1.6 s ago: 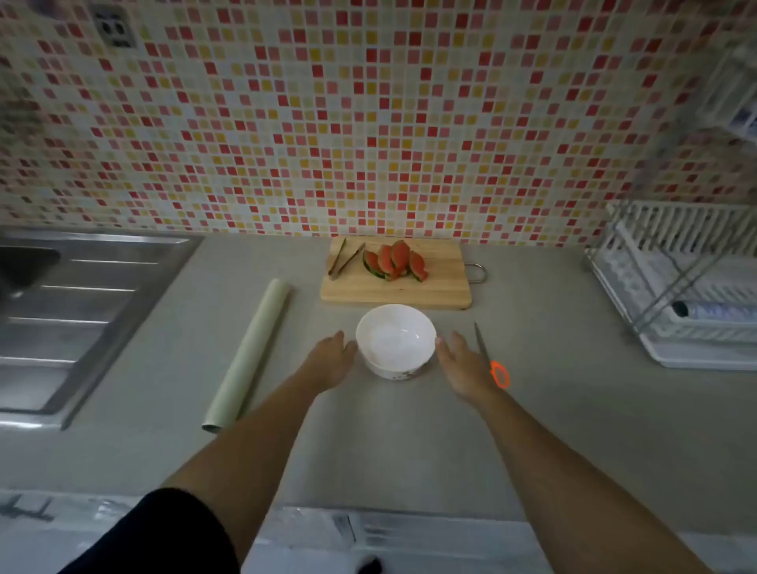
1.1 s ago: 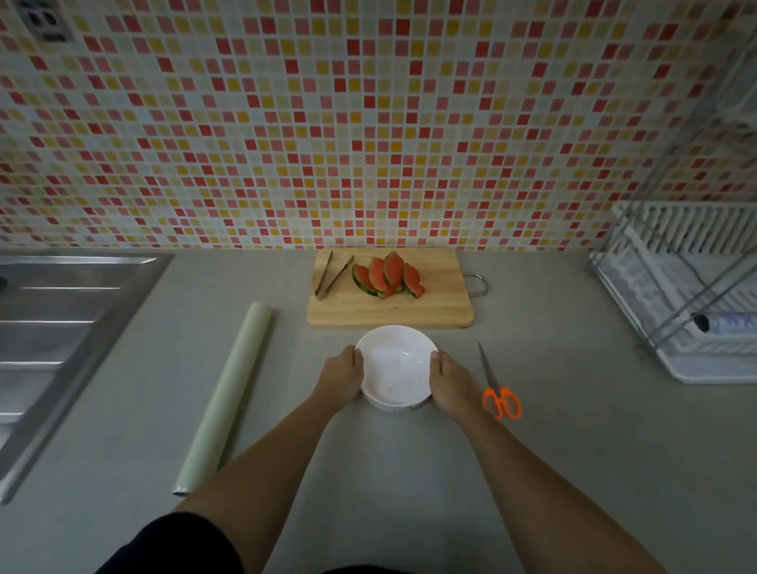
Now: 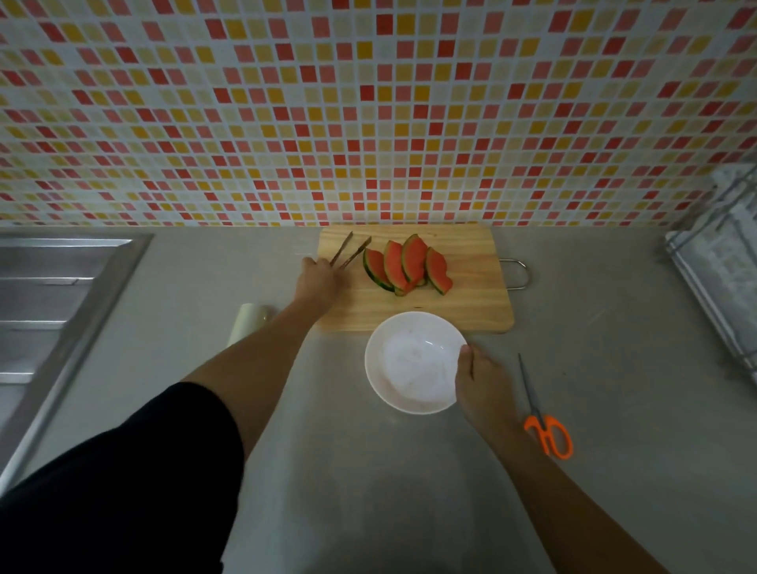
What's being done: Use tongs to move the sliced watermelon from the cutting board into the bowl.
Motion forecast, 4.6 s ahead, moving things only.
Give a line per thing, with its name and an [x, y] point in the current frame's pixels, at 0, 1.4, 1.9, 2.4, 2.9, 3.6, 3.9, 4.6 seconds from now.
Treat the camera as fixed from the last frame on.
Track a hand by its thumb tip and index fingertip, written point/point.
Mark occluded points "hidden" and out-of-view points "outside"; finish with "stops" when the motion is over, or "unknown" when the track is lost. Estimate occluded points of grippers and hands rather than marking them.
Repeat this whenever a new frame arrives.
metal tongs: [345, 257] [400, 258] [370, 302] [379, 371] [368, 292] [378, 289] [378, 287] [377, 379]
watermelon slice: [414, 257] [420, 257] [416, 298] [403, 375] stops
pair of watermelon slices: [395, 265] [395, 265] [395, 265] [395, 265] [395, 265] [400, 263] [401, 259] [414, 357]
left hand: [336, 267]/[327, 274] [382, 247]/[377, 250] [344, 312]/[340, 324] [351, 357]/[331, 377] [346, 299]/[345, 308] [364, 300]/[370, 306] [362, 301]/[367, 304] [346, 378]/[345, 392]

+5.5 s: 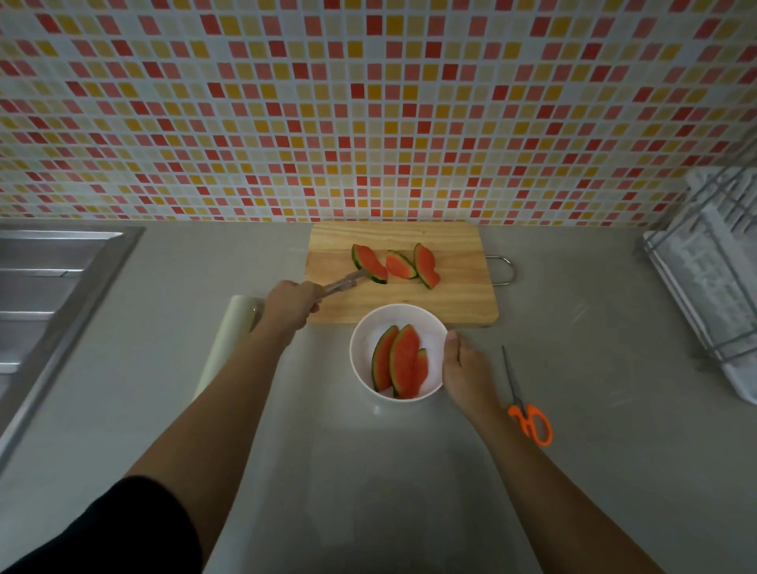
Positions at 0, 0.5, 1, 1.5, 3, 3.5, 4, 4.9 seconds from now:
metal tongs: [338, 285] [351, 257] [360, 254] [359, 269] [410, 275] [413, 272] [408, 273] [391, 362]
watermelon slice: [369, 264] [375, 259] [383, 258] [379, 255] [388, 344] stops
watermelon slice: [425, 265] [425, 265] [425, 265] [425, 265] [425, 265] [425, 265] [434, 260] [426, 361]
left hand: [319, 291]/[323, 301] [330, 269]/[330, 280] [341, 271]/[340, 278] [337, 275]/[347, 277] [387, 274]/[389, 290] [394, 267]/[392, 280] [388, 278]/[389, 286] [364, 352]/[358, 367]

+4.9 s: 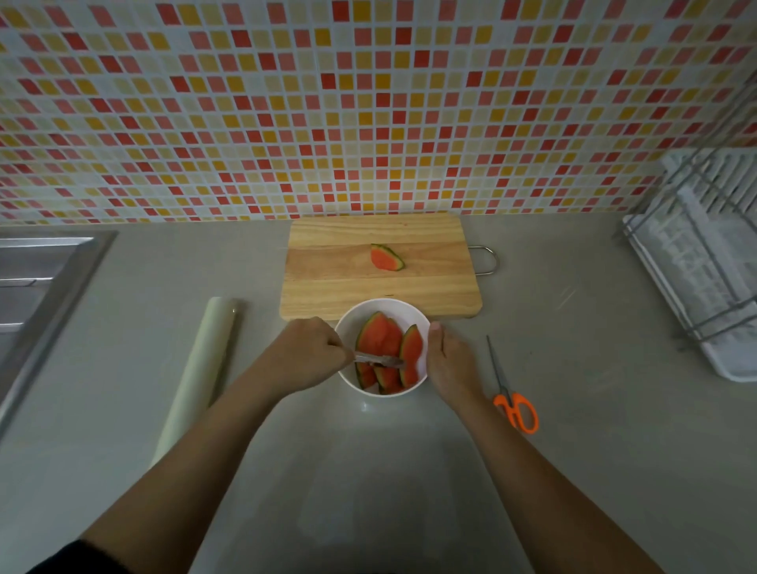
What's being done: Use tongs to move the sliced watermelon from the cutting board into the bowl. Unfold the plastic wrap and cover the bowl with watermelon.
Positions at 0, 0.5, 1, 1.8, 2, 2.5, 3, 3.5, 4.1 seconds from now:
metal tongs: [374, 359] [343, 246] [336, 279] [354, 275] [356, 276] [360, 279] [341, 263] [354, 355] [313, 248]
small watermelon slice: [386, 257] [386, 257] [386, 257] [381, 271] [381, 271] [383, 271] [375, 255] [389, 339] [390, 363]
left hand: [346, 349]/[341, 365] [327, 253]/[329, 258] [319, 281]/[324, 275] [340, 277]/[341, 282] [343, 281]/[341, 287] [342, 296]/[341, 281] [330, 269]/[335, 274] [344, 356]/[344, 366] [306, 264]/[298, 273]

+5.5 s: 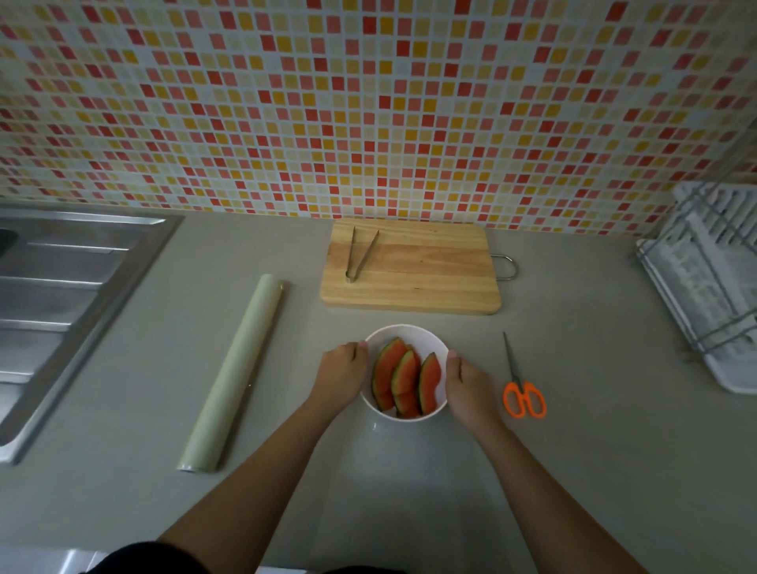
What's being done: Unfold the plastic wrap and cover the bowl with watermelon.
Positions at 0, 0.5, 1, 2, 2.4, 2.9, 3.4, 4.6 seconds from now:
white bowl: [405, 373] [404, 375] [402, 376] [428, 392] stops
roll of plastic wrap: [235, 367] [243, 360] [277, 341] [384, 293] [388, 302] [386, 303] [380, 290] [389, 267]
left hand: [360, 337]/[362, 358] [244, 318]/[237, 319] [290, 324]/[275, 317] [409, 294]/[399, 288] [414, 299]/[398, 294] [404, 299]/[396, 291] [399, 291]/[396, 282] [402, 275]/[390, 262]
right hand: [454, 351]/[444, 373] [453, 353]/[443, 367] [451, 353]/[441, 370] [418, 389]/[414, 378] [427, 387]/[425, 389] [444, 381]/[437, 394] [419, 383]/[418, 388] [433, 365]/[433, 373]

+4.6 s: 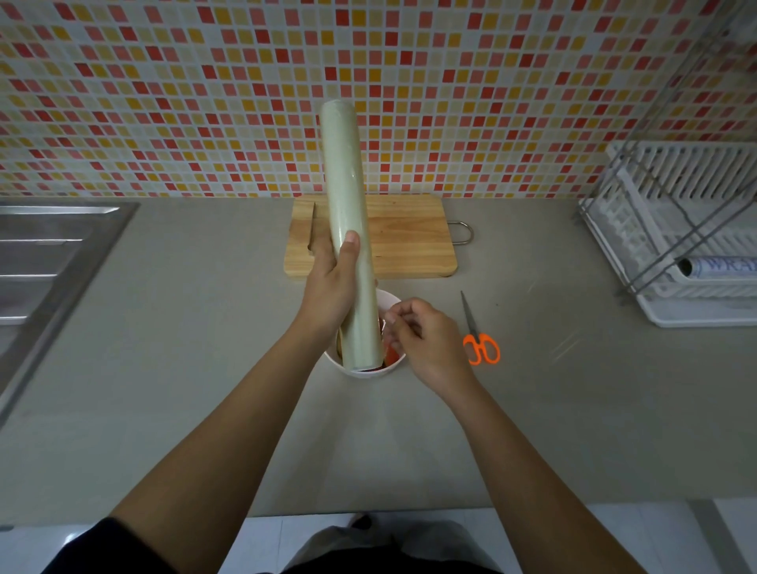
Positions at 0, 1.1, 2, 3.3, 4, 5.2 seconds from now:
roll of plastic wrap: [351, 240] [363, 270] [370, 291] [378, 317] [377, 328] [382, 331]
left hand: [349, 229]/[341, 222] [354, 248]/[356, 268] [364, 265]/[363, 286] [370, 290]/[378, 306] [370, 303]/[378, 319] [377, 305]/[379, 309]
right hand: [387, 314]/[385, 320] [413, 351]/[406, 354] [402, 330]/[397, 330] [396, 278]/[398, 278] [394, 272]/[396, 271] [398, 265]/[402, 264]

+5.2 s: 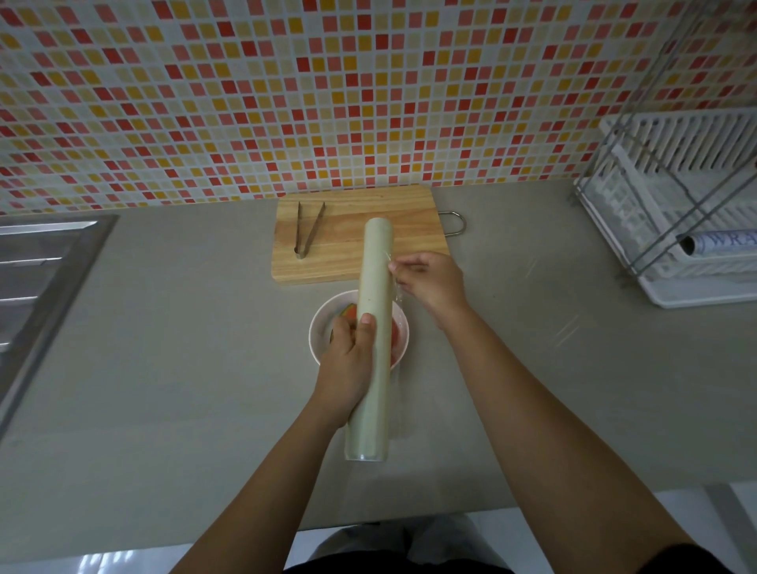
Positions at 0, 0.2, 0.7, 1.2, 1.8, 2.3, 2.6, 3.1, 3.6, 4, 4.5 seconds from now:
roll of plastic wrap: [374, 337] [373, 336] [375, 340] [376, 334] [377, 330] [378, 325] [375, 323] [380, 315] [381, 316] [375, 319] [377, 301]
left hand: [367, 311]/[369, 314] [365, 310]/[372, 320] [369, 315]/[376, 323] [369, 310]/[377, 322] [372, 310]/[379, 320] [364, 301]/[384, 311] [362, 296]/[384, 314] [364, 291]/[383, 305] [399, 300]/[390, 315] [388, 304]/[382, 318] [387, 287]/[382, 309]
right hand: [387, 265]/[391, 263] [394, 260]/[392, 270] [385, 247]/[392, 248] [403, 240]/[401, 249] [401, 224]/[397, 232] [442, 231]/[417, 254] [419, 261]/[395, 297] [417, 266]/[405, 291] [419, 268]/[410, 290] [440, 275]/[414, 304] [415, 311]/[396, 357]

